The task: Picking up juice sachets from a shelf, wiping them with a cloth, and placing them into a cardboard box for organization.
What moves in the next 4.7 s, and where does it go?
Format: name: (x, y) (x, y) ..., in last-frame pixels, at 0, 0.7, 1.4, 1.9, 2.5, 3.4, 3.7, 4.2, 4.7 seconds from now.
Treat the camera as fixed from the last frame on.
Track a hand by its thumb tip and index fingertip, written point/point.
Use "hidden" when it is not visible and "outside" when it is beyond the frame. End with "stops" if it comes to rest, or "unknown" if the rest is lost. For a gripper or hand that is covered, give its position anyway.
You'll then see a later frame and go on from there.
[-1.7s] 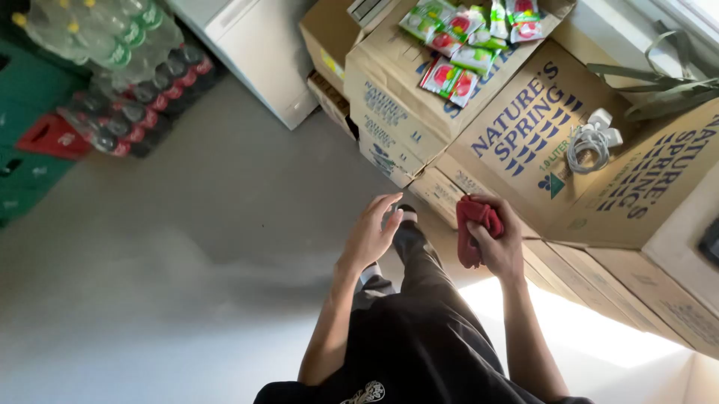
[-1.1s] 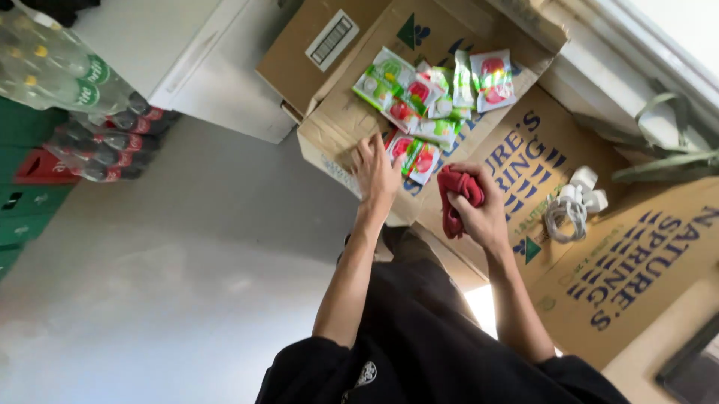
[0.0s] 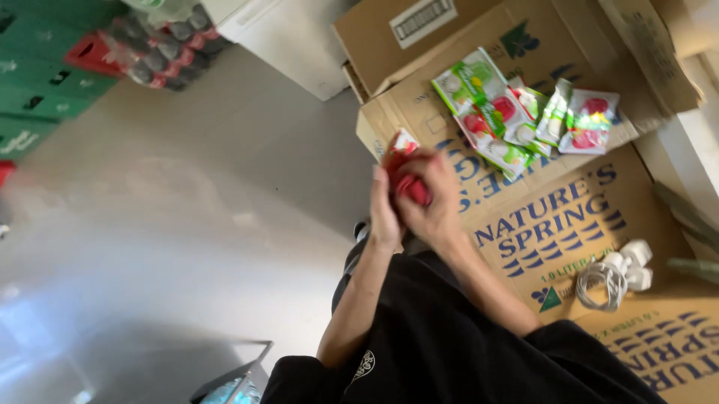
red cloth: (411, 183) (247, 339) outside outside outside outside outside outside outside
red and white juice sachet: (401, 151) (223, 349) outside outside outside outside outside outside outside
left hand: (377, 169)/(400, 142) (222, 346)/(215, 336) outside outside outside outside outside outside outside
right hand: (402, 190)/(406, 170) (251, 339)/(226, 339) outside outside outside outside outside outside outside

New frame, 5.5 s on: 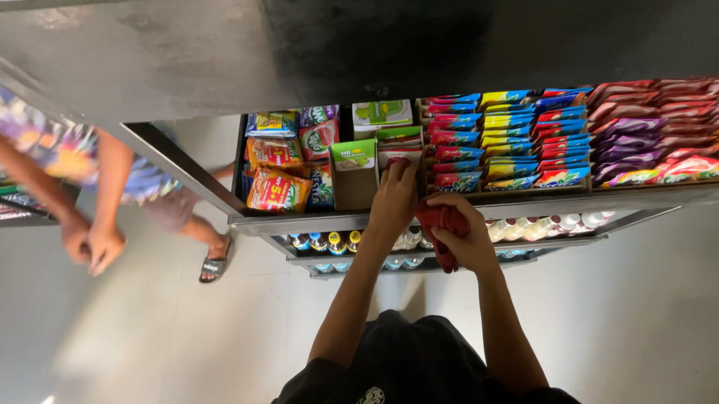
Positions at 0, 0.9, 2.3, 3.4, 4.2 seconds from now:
red cloth: (443, 230) (661, 372) outside outside outside
left hand: (411, 189)/(415, 163) (648, 323)/(657, 298) outside outside outside
right hand: (435, 231)/(433, 203) (647, 368)/(668, 345) outside outside outside

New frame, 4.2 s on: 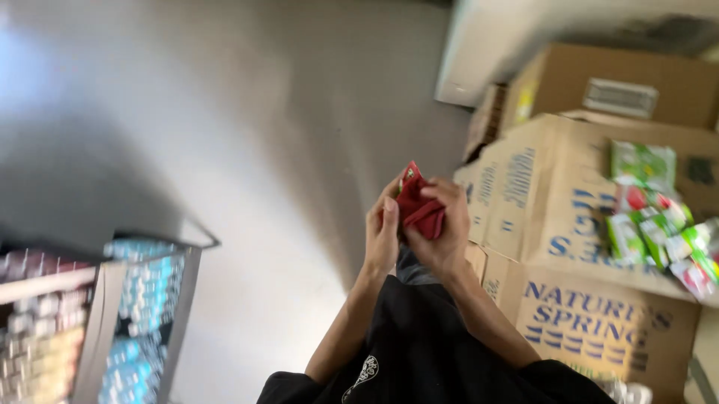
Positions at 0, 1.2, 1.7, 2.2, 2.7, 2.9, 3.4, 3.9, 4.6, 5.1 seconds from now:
red cloth: (422, 210) outside outside outside outside outside outside outside outside outside
red and white juice sachet: (410, 180) outside outside outside outside outside outside outside outside outside
left hand: (389, 200)/(407, 172) outside outside outside outside outside outside outside outside outside
right hand: (409, 218)/(429, 190) outside outside outside outside outside outside outside outside outside

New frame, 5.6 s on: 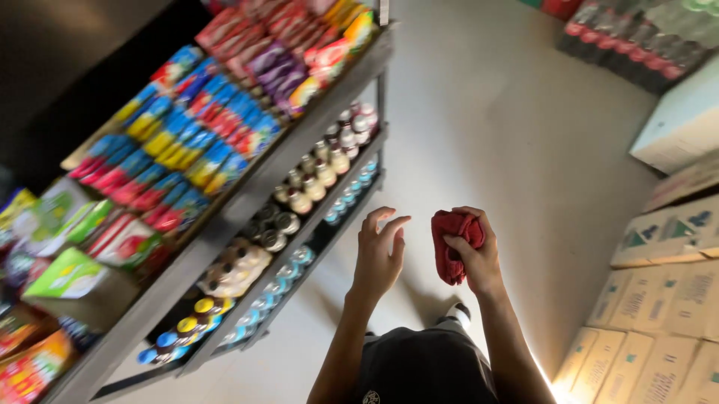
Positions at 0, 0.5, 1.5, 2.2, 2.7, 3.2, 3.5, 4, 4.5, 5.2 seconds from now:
red cloth: (455, 241) (666, 234) outside outside outside outside outside outside outside (609, 259)
red and white juice sachet: hidden hidden outside outside outside outside outside outside outside (671, 291)
left hand: (401, 233)/(408, 221) (614, 210)/(624, 195) outside outside outside outside outside outside outside outside/(613, 298)
right hand: (449, 238)/(455, 212) (661, 227)/(673, 207) outside outside outside outside outside outside outside (608, 284)/(600, 256)

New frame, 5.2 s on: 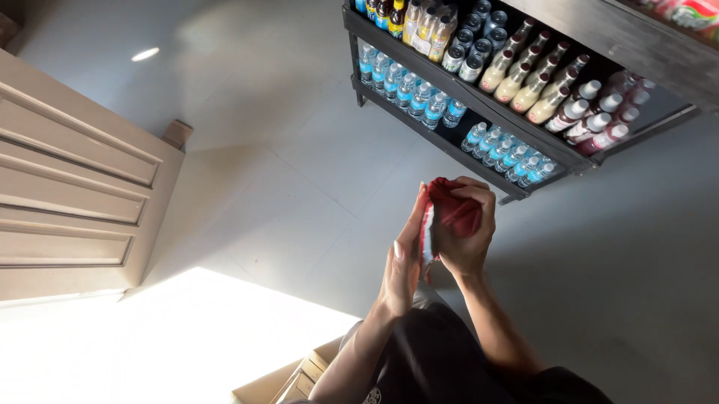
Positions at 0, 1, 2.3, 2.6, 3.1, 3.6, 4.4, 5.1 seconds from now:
red cloth: (454, 209) (389, 41) outside outside outside outside outside (503, 324)
red and white juice sachet: (427, 233) (369, 48) outside outside outside outside outside hidden
left hand: (395, 240)/(418, 192) (370, 43)/(334, 16) outside outside outside outside outside (504, 159)/(526, 162)
right hand: (428, 212)/(458, 192) (374, 48)/(391, 22) outside outside outside outside outside (507, 316)/(529, 336)

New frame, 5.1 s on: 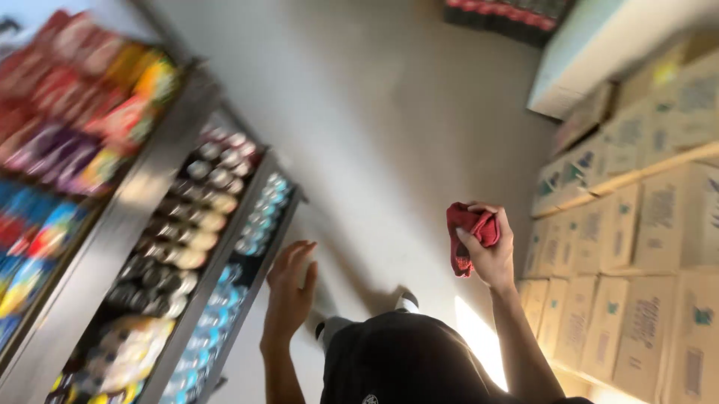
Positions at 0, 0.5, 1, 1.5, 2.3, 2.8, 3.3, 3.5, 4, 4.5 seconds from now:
red cloth: (470, 232) (649, 232) outside outside outside outside outside outside outside (574, 64)
red and white juice sachet: hidden hidden outside outside outside outside outside outside (690, 16) (559, 101)
left hand: (314, 265)/(313, 244) (573, 162)/(586, 153) (712, 85)/(716, 84) outside outside outside outside outside outside (582, 106)/(540, 94)
right hand: (461, 230)/(472, 211) (640, 228)/(663, 217) outside outside outside outside outside outside outside (561, 78)/(569, 45)

